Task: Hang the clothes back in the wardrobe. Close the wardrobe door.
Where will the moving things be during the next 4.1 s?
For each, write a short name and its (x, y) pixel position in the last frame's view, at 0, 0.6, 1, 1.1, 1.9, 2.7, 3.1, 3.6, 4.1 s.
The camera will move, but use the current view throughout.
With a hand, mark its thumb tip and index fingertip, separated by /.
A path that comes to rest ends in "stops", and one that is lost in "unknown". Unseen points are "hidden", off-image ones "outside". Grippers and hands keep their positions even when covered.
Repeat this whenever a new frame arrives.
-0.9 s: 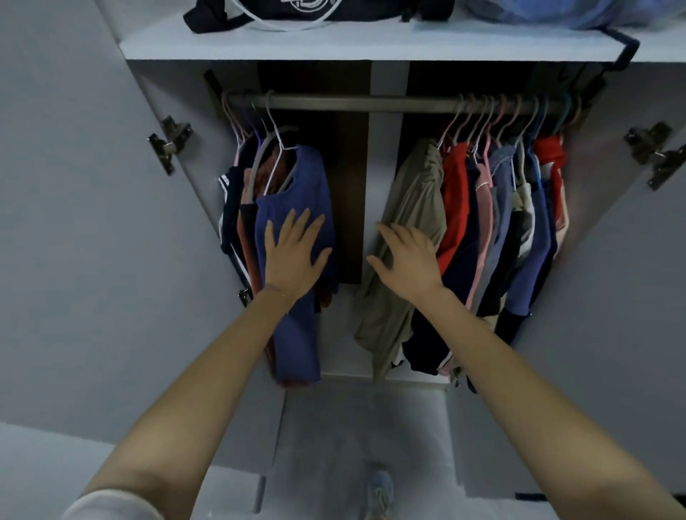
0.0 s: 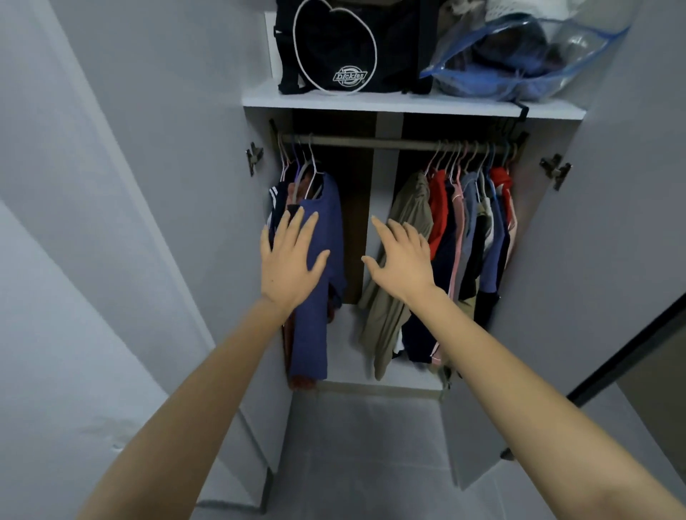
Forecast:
plain white wardrobe door: (188, 204) (188, 204) (188, 204) (201, 169) (258, 164) (313, 145) (307, 143) (311, 161) (311, 161)
left hand: (324, 249)/(311, 215) (234, 225)/(186, 175) (214, 210)/(149, 168) (210, 206)/(145, 169) (269, 202)/(248, 168) (400, 161)/(392, 125) (401, 161)/(393, 128) (397, 166)/(393, 130) (407, 196)/(403, 164)
right hand: (366, 253)/(378, 215) (326, 238)/(334, 190) (323, 242)/(330, 193) (324, 240)/(331, 192) (358, 240)/(368, 199) (436, 202)/(451, 171) (428, 192)/(440, 164) (432, 191)/(445, 164) (443, 209)/(461, 177)

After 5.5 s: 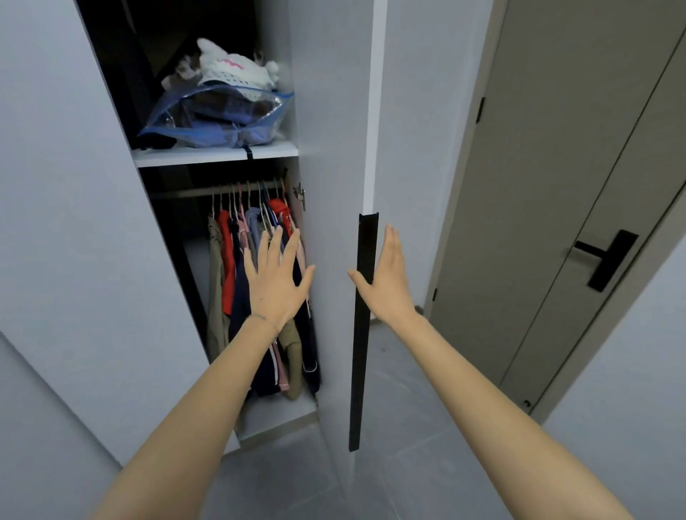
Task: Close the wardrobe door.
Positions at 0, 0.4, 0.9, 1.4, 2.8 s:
white wardrobe door with black handle: (338, 225) (335, 221) (274, 222) (250, 198) (262, 173)
left hand: (310, 264)/(293, 232) (303, 272)/(287, 241) (236, 270)/(218, 244) (116, 255)/(98, 232) (131, 227)/(106, 203)
right hand: (349, 268)/(389, 226) (349, 254)/(367, 235) (269, 255)/(273, 254) (163, 232)/(174, 247) (151, 209)/(166, 224)

